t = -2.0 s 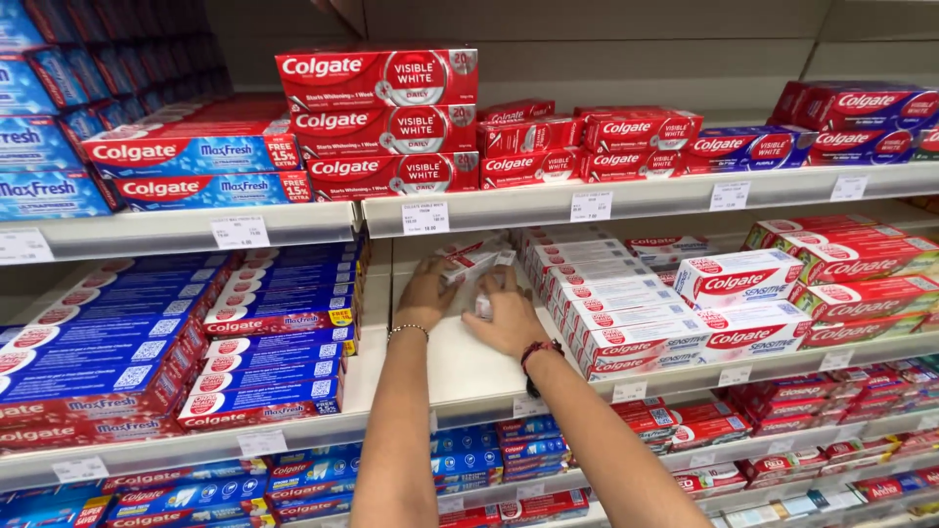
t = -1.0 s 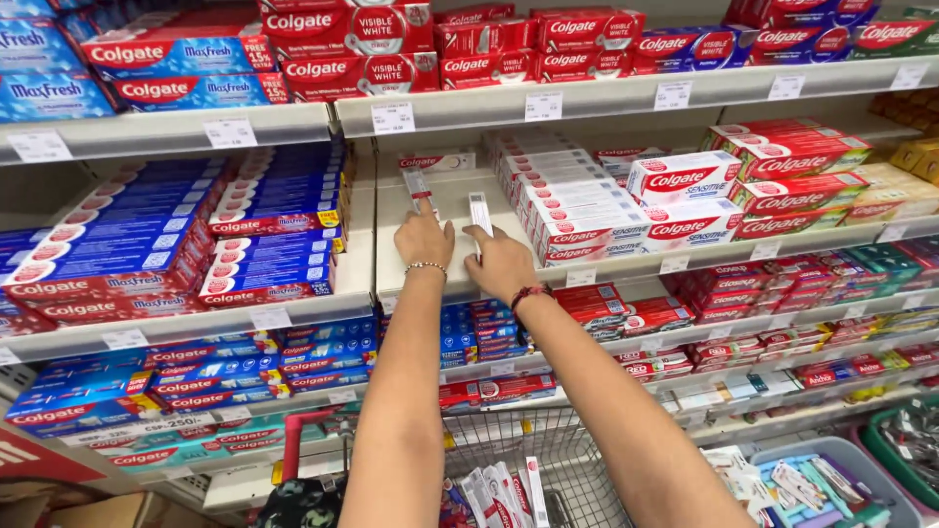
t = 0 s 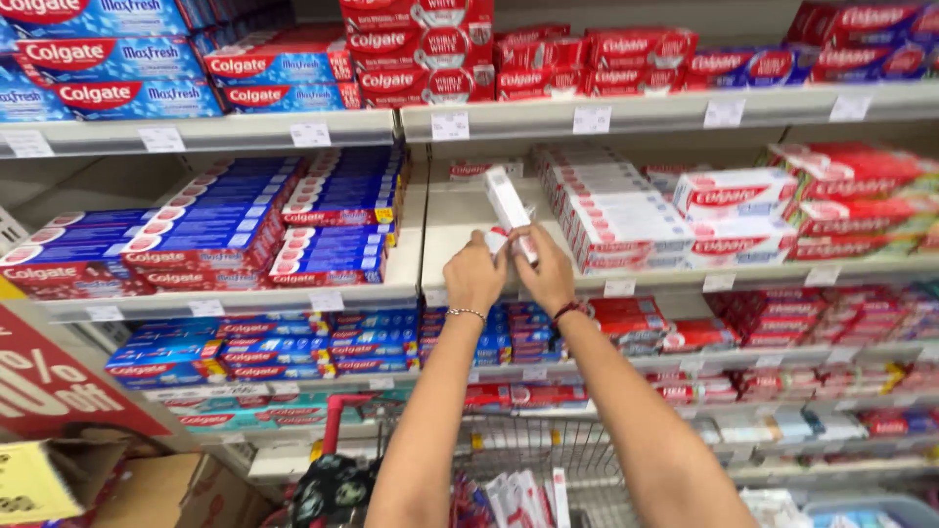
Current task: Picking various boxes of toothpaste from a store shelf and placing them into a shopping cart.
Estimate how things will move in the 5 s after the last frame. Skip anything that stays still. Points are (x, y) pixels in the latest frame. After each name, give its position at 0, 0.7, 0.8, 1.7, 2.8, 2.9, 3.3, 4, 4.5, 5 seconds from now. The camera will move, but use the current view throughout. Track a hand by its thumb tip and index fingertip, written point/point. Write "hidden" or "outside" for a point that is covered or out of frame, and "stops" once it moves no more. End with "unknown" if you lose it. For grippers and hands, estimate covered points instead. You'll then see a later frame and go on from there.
white Colgate toothpaste box: (496, 239) outside outside outside hidden hidden hidden hidden hidden hidden
white Colgate toothpaste box: (511, 210) (540, 518) outside outside outside stops
white Colgate Total box: (481, 170) (481, 170) (481, 170) (481, 170) (481, 170) (481, 170) (481, 170) (466, 182) (460, 200) (470, 250)
left hand: (504, 246)/(481, 243) outside outside outside (482, 265)/(455, 240) (483, 260)/(455, 238) (471, 236)/(453, 216) (468, 231)/(451, 212) (478, 230)/(446, 188) (483, 257)/(442, 220)
right hand: (518, 252)/(516, 234) outside/(556, 506) outside outside (499, 270)/(489, 247) (492, 267)/(486, 245) (488, 220)/(493, 186) (481, 200)/(499, 171) (492, 224)/(502, 208) (495, 290)/(501, 264)

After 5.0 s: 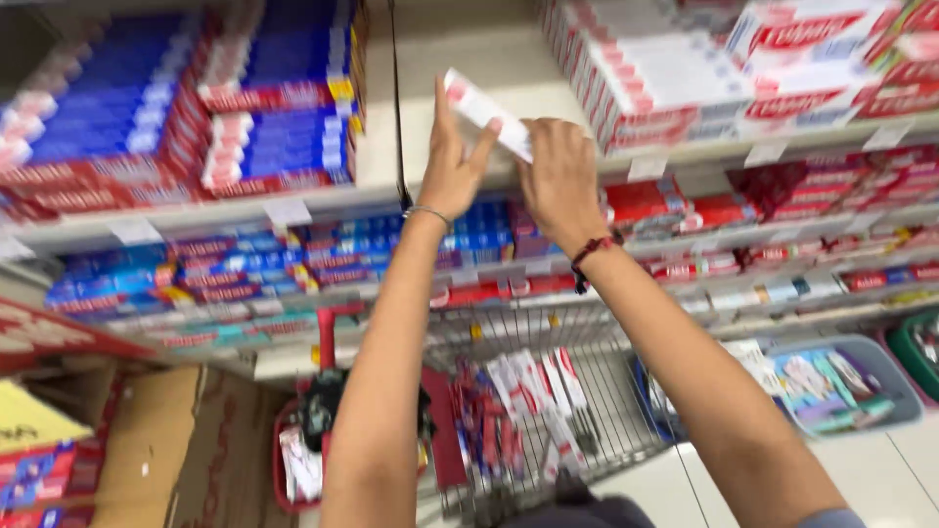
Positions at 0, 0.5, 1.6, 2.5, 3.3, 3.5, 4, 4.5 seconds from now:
white Colgate toothpaste box: (563, 437) (563, 437) (559, 443) (553, 461) (562, 474) stops
white Colgate Total box: (489, 116) (553, 383) (559, 430) (548, 446) (561, 456) stops
left hand: (497, 125)/(437, 75) (542, 400)/(531, 370) (533, 468)/(534, 445) (519, 471)/(518, 456) (543, 291)/(554, 265) (579, 192)/(588, 157) (622, 164)/(586, 126) (623, 157)/(591, 125)
right hand: (514, 168)/(521, 133) (568, 406)/(566, 383) (564, 460)/(568, 429) (565, 426)/(557, 418) (596, 259)/(594, 251) (660, 167)/(675, 141) (687, 153)/(735, 108) (688, 155)/(732, 114)

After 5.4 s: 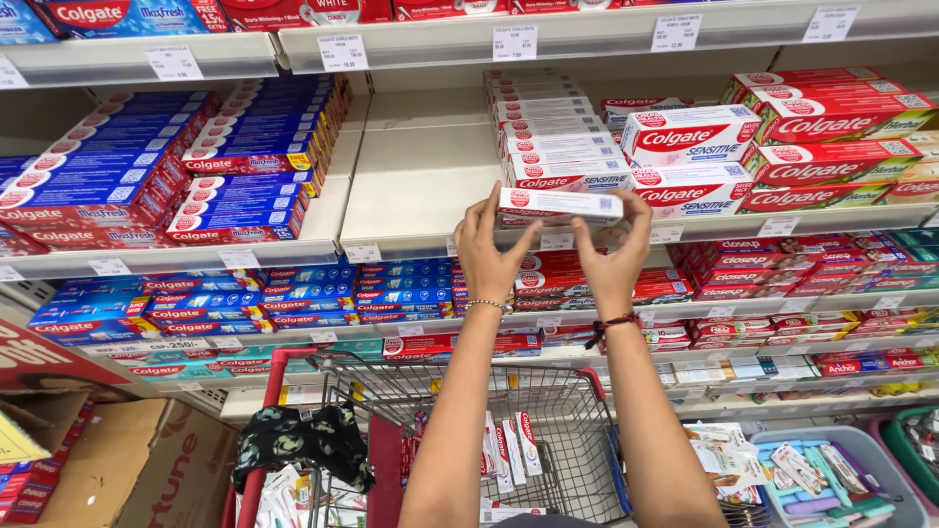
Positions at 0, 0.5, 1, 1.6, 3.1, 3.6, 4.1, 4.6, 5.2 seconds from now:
white Colgate toothpaste box: outside outside outside outside (548, 461) hidden hidden hidden hidden
white Colgate Total box: (514, 513) (514, 513) (514, 513) (514, 513) (546, 445) hidden hidden hidden hidden
pair of white Colgate Sensitive boxes: (560, 207) (550, 224) (549, 341) (579, 453) (577, 445) stops
bunch of white toothpaste boxes: (509, 447) (509, 447) (509, 447) (509, 447) (503, 424) (501, 418) (503, 425) (510, 427) (512, 435)
left hand: (532, 218)/(499, 185) (520, 240)/(514, 206) (501, 299)/(490, 255) outside/(475, 524) (484, 421)/(471, 426) (500, 416)/(453, 417) (510, 423)/(475, 419) (505, 419)/(472, 426) (506, 428)/(486, 424)
right hand: (575, 220)/(617, 193) (574, 239)/(564, 203) (574, 359)/(570, 329) (567, 473)/(585, 481) (545, 474)/(551, 472) (515, 417)/(545, 402) (507, 426)/(523, 429) (512, 431)/(525, 426) (512, 430)/(527, 422)

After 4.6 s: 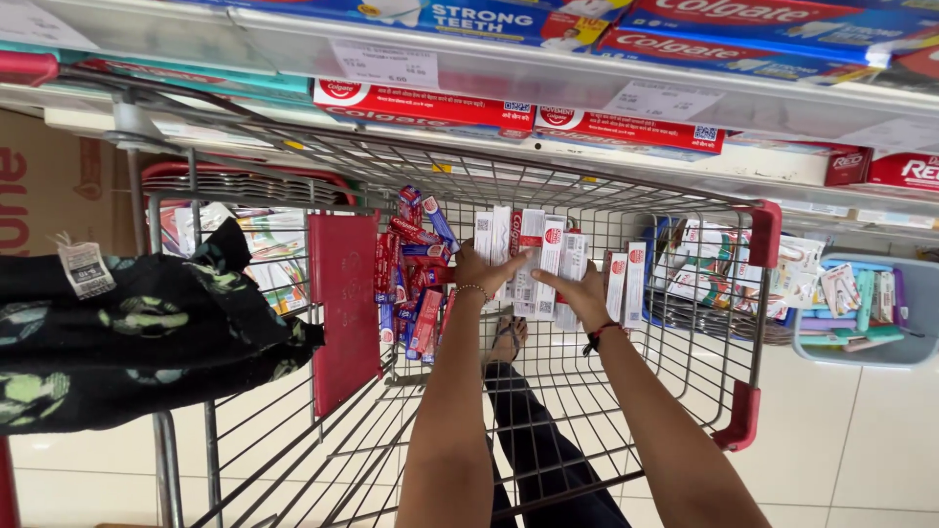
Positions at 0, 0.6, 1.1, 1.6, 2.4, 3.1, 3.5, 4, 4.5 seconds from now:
bunch of white toothpaste boxes: (528, 260) (529, 270) (532, 281) (535, 291) (524, 315) (426, 368) hidden hidden hidden
left hand: (531, 257)/(471, 250) (525, 266)/(493, 250) (523, 266)/(512, 261) (533, 296)/(502, 272) (517, 320)/(517, 317) (393, 441)/(414, 355) unknown
right hand: (536, 275)/(551, 262) (539, 277)/(554, 256) (549, 279)/(571, 274) (553, 293)/(551, 282) (545, 322)/(570, 293) outside/(509, 267) unknown

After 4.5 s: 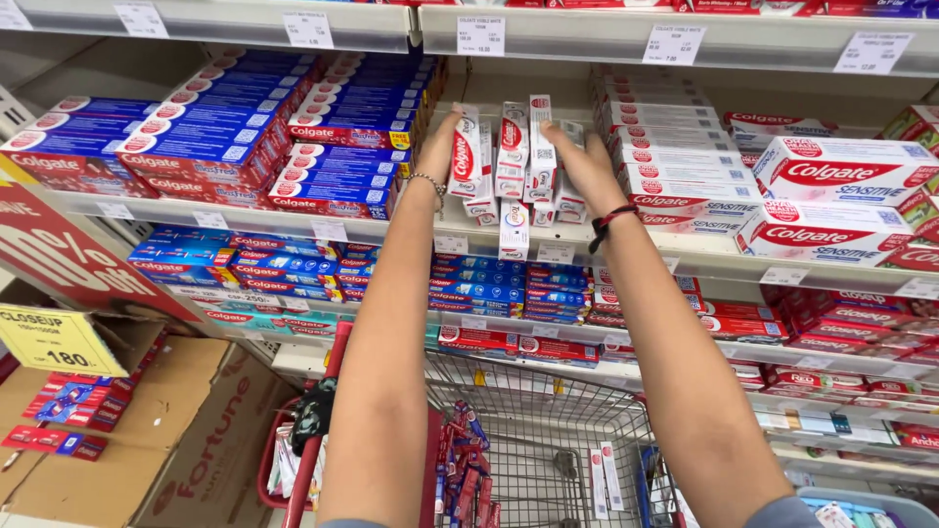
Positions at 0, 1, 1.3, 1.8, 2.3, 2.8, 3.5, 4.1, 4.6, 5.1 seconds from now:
bunch of white toothpaste boxes: (516, 164) (511, 197) hidden hidden hidden hidden hidden hidden hidden hidden
pile of small red and blue toothpaste boxes: (465, 469) (465, 469) (465, 469) (473, 472) (491, 465) (507, 477) (534, 476) (546, 467) (553, 456) (553, 456)
left hand: (459, 108)/(475, 132) (432, 341)/(439, 329) (490, 522)/(478, 516) outside/(478, 510) (502, 494)/(470, 480) (510, 516)/(474, 484) (526, 482)/(502, 471) (528, 491)/(521, 459) (507, 504)/(483, 486) (521, 510)/(515, 495)
right hand: (544, 128)/(587, 137) (529, 349)/(525, 341) (495, 527)/(482, 495) (476, 511)/(456, 481) (500, 461)/(491, 445) (510, 449)/(525, 440) (556, 470)/(581, 457) (580, 468)/(598, 451) outside/(547, 520) outside/(544, 509)

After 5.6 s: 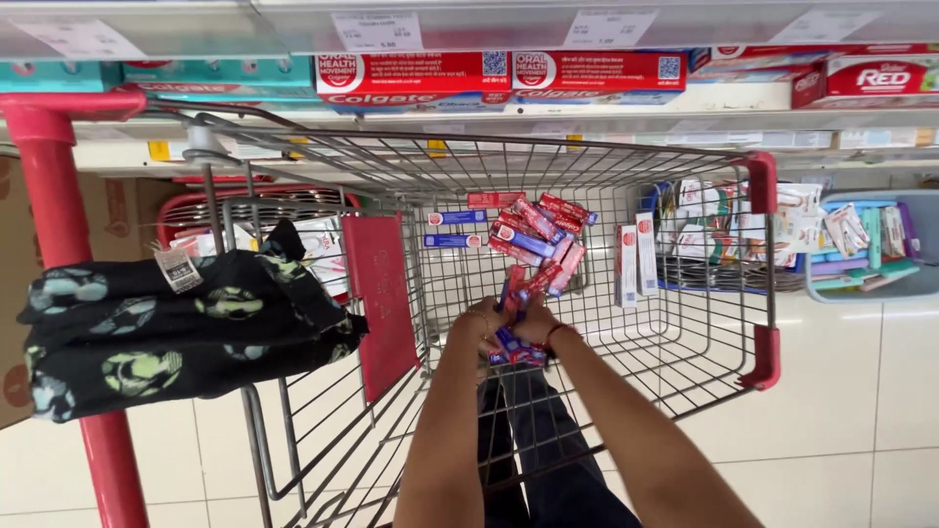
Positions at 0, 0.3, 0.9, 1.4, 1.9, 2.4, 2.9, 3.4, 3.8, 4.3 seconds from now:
pile of small red and blue toothpaste boxes: (537, 238) (537, 238) (541, 226) (506, 246) (530, 226) stops
handful of small red and blue toothpaste boxes: (512, 326) (535, 262) (528, 231) hidden hidden hidden hidden hidden hidden hidden
two small blue toothpaste boxes: (453, 229) (453, 229) (453, 229) (424, 232) (453, 256) (475, 286) (459, 247) (494, 202) (505, 215) hidden
small red toothpaste box: (496, 199) (496, 199) (496, 199) (496, 199) (475, 187) (472, 206) (544, 184) (559, 191) hidden hidden
small red and blue toothpaste box: hidden (480, 330) (480, 330) (480, 330) (480, 330) (480, 330) (480, 330) (480, 330) (479, 336) (520, 207)
small blue and red toothpaste box: hidden hidden (525, 292) (525, 292) (525, 292) (525, 292) (525, 292) (525, 292) (522, 301) (543, 203)
left hand: (515, 315)/(500, 310) (525, 263)/(506, 250) (525, 238)/(498, 209) (454, 252)/(434, 207) (449, 274)/(436, 251) (463, 287)/(470, 268) (471, 268)/(456, 243) (515, 230)/(487, 204) (492, 322)/(455, 304) (514, 234)/(510, 221)
right hand: (509, 333)/(523, 308) (545, 275)/(561, 237) (545, 262)/(545, 243) (507, 226)/(507, 218) (474, 204)/(467, 181) (462, 212)/(459, 196) (529, 192)/(545, 163) (564, 232)/(560, 208) (540, 294)/(533, 286) (546, 223)/(557, 214)

